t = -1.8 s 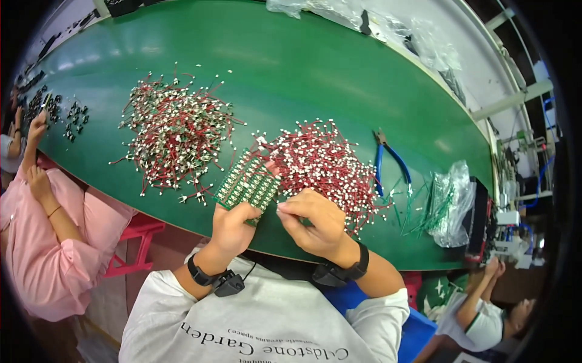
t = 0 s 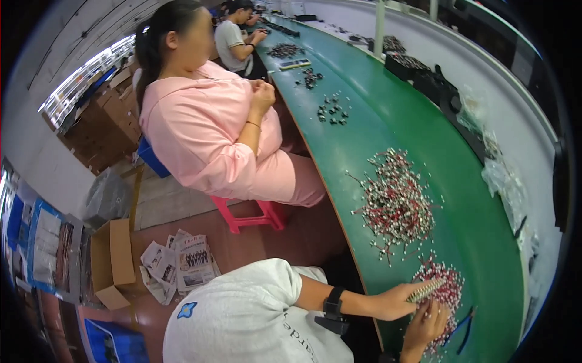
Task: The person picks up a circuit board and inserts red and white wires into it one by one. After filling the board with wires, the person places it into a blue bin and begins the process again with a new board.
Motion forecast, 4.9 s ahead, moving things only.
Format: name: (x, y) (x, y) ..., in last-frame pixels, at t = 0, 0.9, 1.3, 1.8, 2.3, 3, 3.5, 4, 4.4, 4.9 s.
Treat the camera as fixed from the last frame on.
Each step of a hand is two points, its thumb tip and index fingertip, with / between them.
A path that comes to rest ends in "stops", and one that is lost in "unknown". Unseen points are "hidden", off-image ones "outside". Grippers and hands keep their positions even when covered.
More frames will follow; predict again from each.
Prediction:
green circuit board: (426, 290) (410, 286) (408, 288) (405, 287) (403, 253) (378, 222) (365, 215) (380, 223) (395, 236) (398, 253)
left hand: (412, 306)/(437, 279) (398, 303)/(414, 294) (397, 303)/(418, 290) (390, 299)/(417, 281) (391, 271)/(414, 245) (373, 239)/(391, 210) (361, 230)/(376, 203) (375, 240)/(391, 214) (388, 255)/(407, 229) (387, 274)/(403, 259)
right hand: (429, 304)/(432, 301) (415, 299)/(420, 299) (414, 300)/(420, 300) (415, 299)/(422, 298) (413, 327)/(422, 319) (377, 358)/(383, 353) (409, 269)/(410, 261) (408, 264)/(412, 260) (401, 274)/(408, 269) (406, 268)/(413, 264)

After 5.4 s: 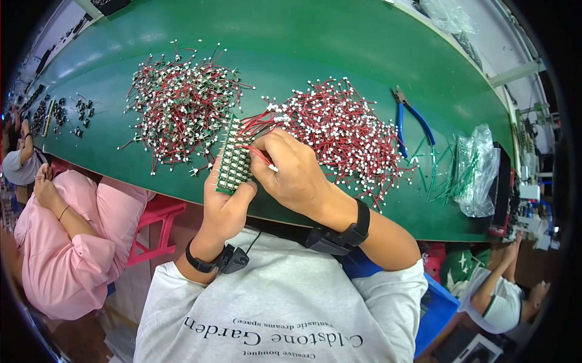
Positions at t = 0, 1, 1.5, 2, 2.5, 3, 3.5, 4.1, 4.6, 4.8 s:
green circuit board: (234, 156) (216, 154) (180, 151) (201, 146) (227, 146) (229, 151) (234, 156) (183, 150) (189, 146) (199, 146)
red wire with white connectors: (262, 157) (235, 156) hidden hidden hidden hidden hidden hidden hidden hidden
red wire with white connectors: hidden hidden hidden (258, 128) (263, 136) (260, 143) (261, 157) hidden hidden hidden
left hand: (250, 184)/(246, 146) (230, 183)/(225, 144) (192, 177)/(179, 134) (213, 171)/(207, 121) (242, 180)/(234, 135) (243, 178)/(239, 149) (246, 184)/(245, 153) (195, 175)/(181, 131) (202, 168)/(188, 129) (212, 166)/(199, 124)
right hand: (255, 158)/(257, 150) (253, 144)/(252, 135) (268, 131)/(263, 125) (269, 133)/(264, 124) (260, 143)/(263, 136) (257, 150)/(260, 141) (265, 153)/(259, 142) (282, 107)/(279, 100) (288, 108)/(280, 104) (285, 115)/(274, 107)

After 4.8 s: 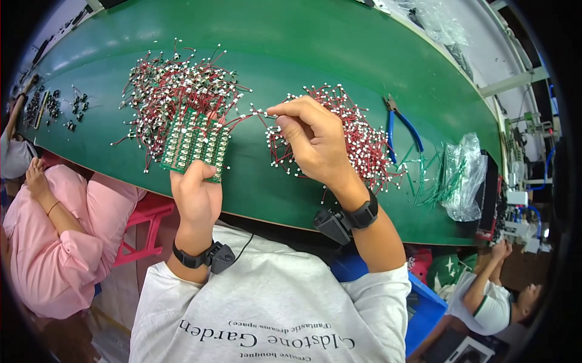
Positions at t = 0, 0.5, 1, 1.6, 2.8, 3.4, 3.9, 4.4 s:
green circuit board: (195, 145) (214, 147) (224, 147) (228, 149) (225, 148) (216, 145) (224, 148) (229, 149)
red wire with white connectors: (270, 116) (248, 142) (252, 141) (259, 144) (253, 151) (250, 146) (255, 149) (250, 155)
left hand: (209, 165)/(196, 124) (233, 177)/(218, 125) (242, 176)/(228, 133) (244, 180)/(237, 143) (240, 180)/(237, 144) (227, 180)/(219, 125) (237, 182)/(234, 143) (244, 184)/(244, 151)
right hand: (283, 119)/(273, 111) (248, 150)/(252, 143) (254, 151)/(255, 142) (255, 151)/(259, 143) (259, 156)/(255, 147) (258, 155)/(263, 156) (254, 157)/(258, 153) (257, 163)/(262, 162)

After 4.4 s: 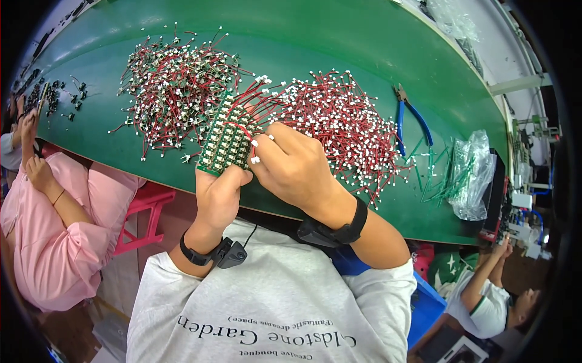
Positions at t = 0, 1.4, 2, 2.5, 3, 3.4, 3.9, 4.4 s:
green circuit board: (227, 135) (232, 140) (177, 134) (196, 132) (212, 134) (222, 136) stops
red wire with white connectors: hidden hidden hidden (261, 128) (258, 132) (263, 138) (257, 141) (256, 142)
left hand: (243, 173)/(244, 138) (243, 172)/(250, 136) (189, 160)/(175, 115) (199, 158)/(208, 105) (223, 170)/(213, 118) (239, 173)/(230, 127) stops
right hand: (258, 150)/(262, 150) (261, 145)/(261, 142) (281, 146)/(271, 141) (265, 131)/(265, 125) (256, 138)/(260, 130) (259, 141)/(261, 133) (264, 147)/(260, 135) (266, 145)/(256, 132)

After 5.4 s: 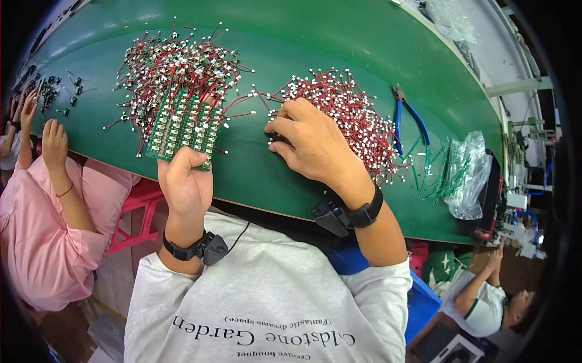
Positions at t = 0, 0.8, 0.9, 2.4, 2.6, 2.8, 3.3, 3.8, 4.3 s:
green circuit board: (185, 128) (190, 132) (190, 132) (210, 127) (219, 129) (221, 127) (226, 130) (223, 134) (195, 126)
left hand: (201, 156)/(184, 107) (204, 157)/(187, 109) (204, 157)/(187, 109) (224, 156)/(215, 102) (231, 162)/(221, 105) (236, 162)/(228, 117) (241, 164)/(237, 123) (239, 171)/(233, 128) (212, 147)/(202, 96)
right hand: (278, 144)/(274, 132) (290, 135)/(293, 131) (290, 135)/(294, 131) (264, 144)/(264, 137) (261, 140)/(264, 133) (260, 140)/(262, 133) (261, 146)/(261, 139) (269, 145)/(267, 138) (278, 128)/(270, 119)

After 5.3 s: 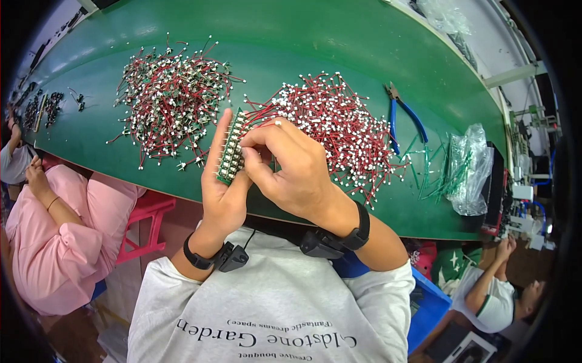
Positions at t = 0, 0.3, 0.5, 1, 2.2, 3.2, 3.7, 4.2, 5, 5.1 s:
green circuit board: (233, 147) (235, 148) (235, 149) (239, 150) (194, 139) (232, 148) (239, 148) (244, 149) (204, 138) (188, 142)
red wire with white connectors: hidden hidden hidden hidden hidden (255, 155) (271, 137) (266, 141) hidden hidden
left hand: (249, 162)/(228, 113) (250, 159)/(226, 112) (248, 161)/(226, 113) (252, 167)/(237, 118) (209, 155)/(182, 102) (245, 172)/(224, 112) (255, 171)/(238, 118) (257, 167)/(245, 118) (215, 161)/(201, 109) (200, 160)/(190, 114)
right hand: (249, 151)/(249, 142) (250, 151)/(248, 142) (252, 153)/(250, 144) (255, 154)/(255, 146) (280, 151)/(265, 146) (255, 158)/(256, 152) (261, 151)/(265, 142) (262, 158)/(270, 154) (286, 129)/(288, 117) (290, 128)/(287, 116)

